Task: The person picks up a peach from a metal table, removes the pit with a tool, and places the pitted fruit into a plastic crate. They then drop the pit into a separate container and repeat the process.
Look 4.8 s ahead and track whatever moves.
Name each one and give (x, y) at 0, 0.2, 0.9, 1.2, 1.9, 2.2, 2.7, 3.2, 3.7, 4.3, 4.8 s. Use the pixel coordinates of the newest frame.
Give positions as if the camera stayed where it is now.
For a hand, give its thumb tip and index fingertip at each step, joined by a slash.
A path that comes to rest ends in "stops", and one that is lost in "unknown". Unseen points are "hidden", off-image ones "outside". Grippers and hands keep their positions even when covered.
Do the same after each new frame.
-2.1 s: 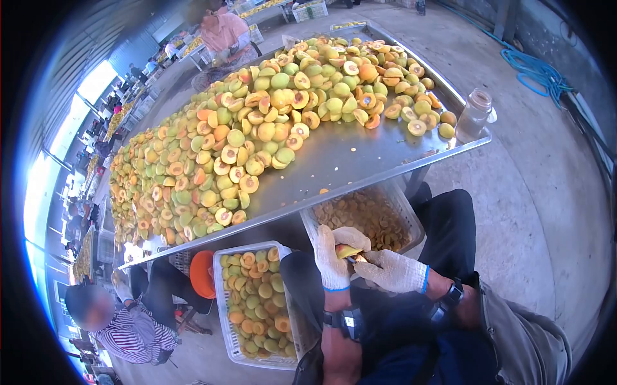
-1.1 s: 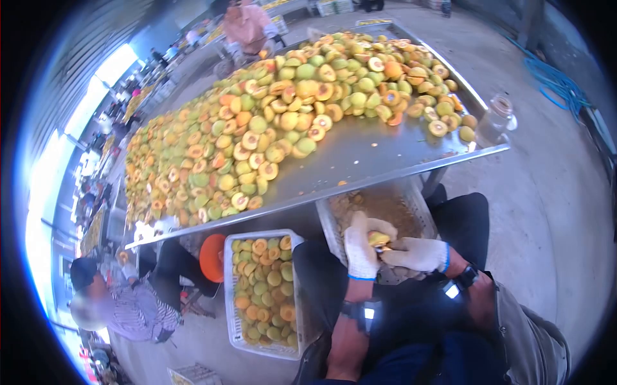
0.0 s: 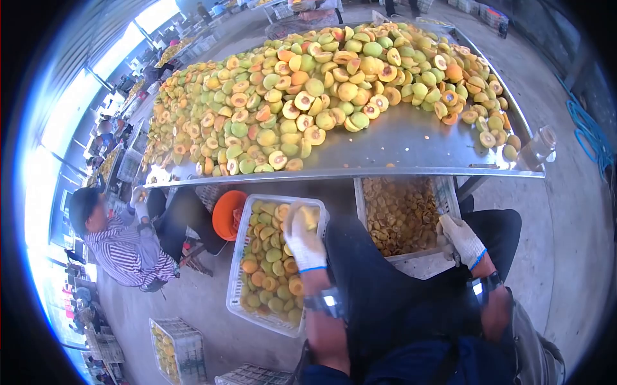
metal pitting tool: (443, 229) (438, 230) (417, 217) (438, 218) (425, 213) (446, 152) (437, 66) (418, 59) hidden hidden (471, 144)
left hand: (298, 211)/(302, 201) (296, 222)/(292, 217) (300, 234)/(300, 231) (264, 263)/(261, 258) (324, 187)/(323, 179) (308, 162)/(304, 159) (301, 94)/(283, 95) (300, 90)/(292, 97) (345, 107)/(330, 101) (376, 120)/(365, 111) (412, 119)/(404, 104)
right hand: (441, 218)/(441, 235) (438, 219)/(438, 236) (418, 224)/(419, 237) (431, 219)/(429, 230) (421, 226)/(420, 215) (443, 165)/(445, 156) (431, 69)/(437, 72) (413, 63)/(415, 62) (391, 88)/(387, 80) (414, 108)/(412, 100) (460, 144)/(464, 136)

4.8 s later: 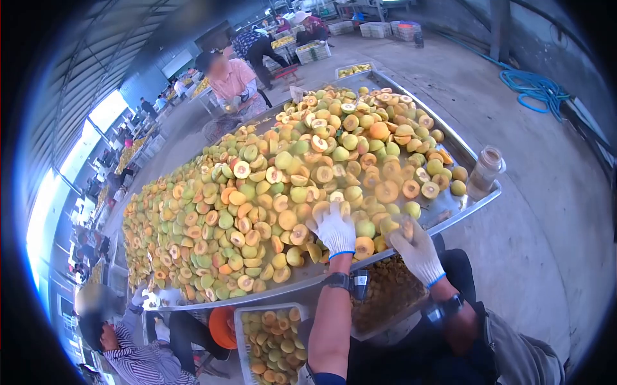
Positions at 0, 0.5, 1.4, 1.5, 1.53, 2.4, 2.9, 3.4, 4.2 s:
metal pitting tool: (406, 228) (430, 305) (381, 315) (376, 319) (375, 319) (387, 302) (393, 300) (394, 299) (375, 323)
green-skinned peach half: hidden (339, 291) (361, 312) (362, 311) (363, 312) (374, 304) (373, 314) (372, 312) (364, 317)
left hand: (348, 213)/(336, 201) (334, 290)/(342, 278) (340, 316)/(356, 300) (345, 317)/(359, 302) (347, 317)/(360, 302) (370, 306)/(373, 297) (353, 307)/(372, 302) (351, 309)/(375, 300) (336, 315)/(355, 302)
right hand: (393, 236)/(397, 220) (426, 320)/(426, 298) (377, 327)/(382, 315) (374, 329)/(379, 317) (374, 329)/(379, 317) (383, 310)/(388, 307) (388, 314)/(391, 301) (389, 316)/(380, 301) (377, 332)/(382, 321)

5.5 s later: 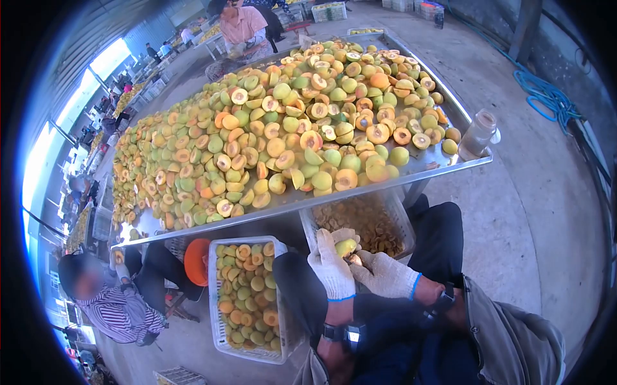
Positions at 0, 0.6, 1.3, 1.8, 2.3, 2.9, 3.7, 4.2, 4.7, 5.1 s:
metal pitting tool: (354, 260) (364, 256) (373, 255) (373, 253) (376, 258) (375, 262) (372, 260) (371, 258) (377, 231) (375, 233)
green-skinned peach half: (345, 247) (355, 246) (363, 248) (365, 246) (367, 245) (375, 251) (370, 251) (366, 249) (329, 243) hidden
left hand: (320, 231)/(347, 235) (326, 229)/(355, 230) (343, 228)/(369, 232) (336, 231)/(370, 230) (337, 238)/(367, 233) (359, 226)/(383, 244) (355, 230)/(375, 239) (348, 231)/(366, 238) (306, 235)/(320, 227) (235, 280)/(232, 274)
right hand: (352, 267)/(355, 262) (357, 263)/(356, 269) (368, 262)/(375, 276) (369, 256)/(380, 277) (370, 263)/(375, 279) (374, 267)/(386, 281) (372, 263)/(380, 283) (369, 262)/(370, 264) (376, 243)/(378, 244) (374, 245)/(379, 253)

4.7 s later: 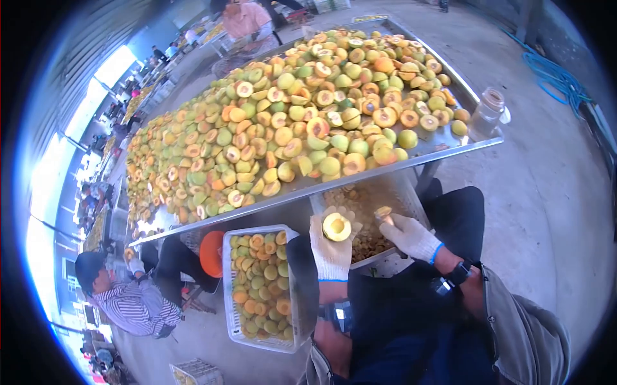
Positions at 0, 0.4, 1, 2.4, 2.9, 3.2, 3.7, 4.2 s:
metal pitting tool: (385, 215) (383, 217) (368, 228) (394, 223) (383, 221) (390, 207) (381, 216) (378, 224)
yellow peach half: hidden hidden hidden hidden (356, 209) (365, 217) (366, 218) (366, 222)
left hand: (313, 220)/(327, 211) (245, 268)/(243, 262) (262, 285)/(258, 284) (342, 165)/(330, 157) (334, 198)/(355, 192) (345, 207)/(364, 198) (352, 209)/(369, 205) (344, 211)/(364, 205)
right hand: (383, 226)/(386, 228) (381, 228)/(388, 237) (367, 243)/(376, 241) (392, 231)/(399, 227) (385, 228)/(388, 226) (384, 216)/(386, 208) (377, 224)/(377, 214) (377, 232)/(380, 225)

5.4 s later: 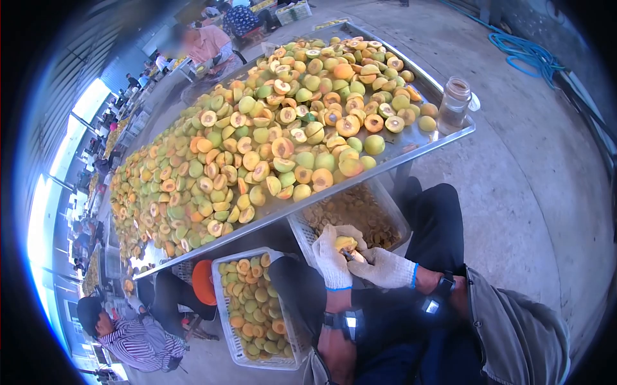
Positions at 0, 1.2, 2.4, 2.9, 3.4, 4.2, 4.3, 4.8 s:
metal pitting tool: (356, 256) (361, 249) (359, 223) (353, 236) (357, 233) (373, 226) stops
orange-yellow peach half: (351, 167) (351, 167) (351, 167) (351, 167) (351, 167) (350, 156) (352, 163) (340, 227)
left hand: (322, 228)/(348, 233) (318, 218)/(344, 215) (271, 304)/(269, 302) (258, 292)/(258, 290) (355, 231)/(348, 223) (364, 164)/(341, 153) (361, 167)/(338, 151) (327, 236)/(325, 206)
right hand: (349, 266)/(357, 273) (364, 242)/(377, 265) (359, 226)/(362, 245) (353, 241)/(360, 242) (357, 245)/(365, 241) (369, 242)/(373, 238) (372, 233)/(375, 232) (376, 233)/(374, 236)

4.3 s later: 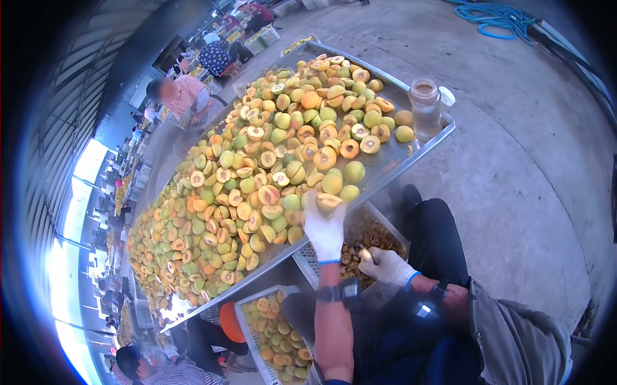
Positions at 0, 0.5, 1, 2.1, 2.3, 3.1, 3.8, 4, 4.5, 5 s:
metal pitting tool: (365, 255) (353, 263) (331, 269) (337, 283) (339, 285) (338, 291) (337, 300) stops
orange-yellow peach half: (329, 202) (324, 271) (327, 284) (329, 282) (330, 282) (321, 289) (325, 293) (328, 289) (330, 294) (336, 292)
left hand: (338, 205)/(313, 194) (308, 287)/(308, 252) (316, 281)/(323, 260) (304, 282)/(321, 268) (309, 279)/(322, 268) (303, 287)/(318, 275) (303, 288)/(333, 281) (304, 286)/(331, 278) (309, 290)/(336, 283) (318, 283)/(348, 285)
right hand: (363, 265)/(368, 261) (355, 274)/(358, 274) (326, 281)/(329, 272) (333, 295)/(346, 283) (336, 294)/(344, 288) (330, 304)/(345, 302) (332, 309)/(352, 318) (333, 309)/(349, 318) (337, 312)/(354, 320) (342, 304)/(361, 314)

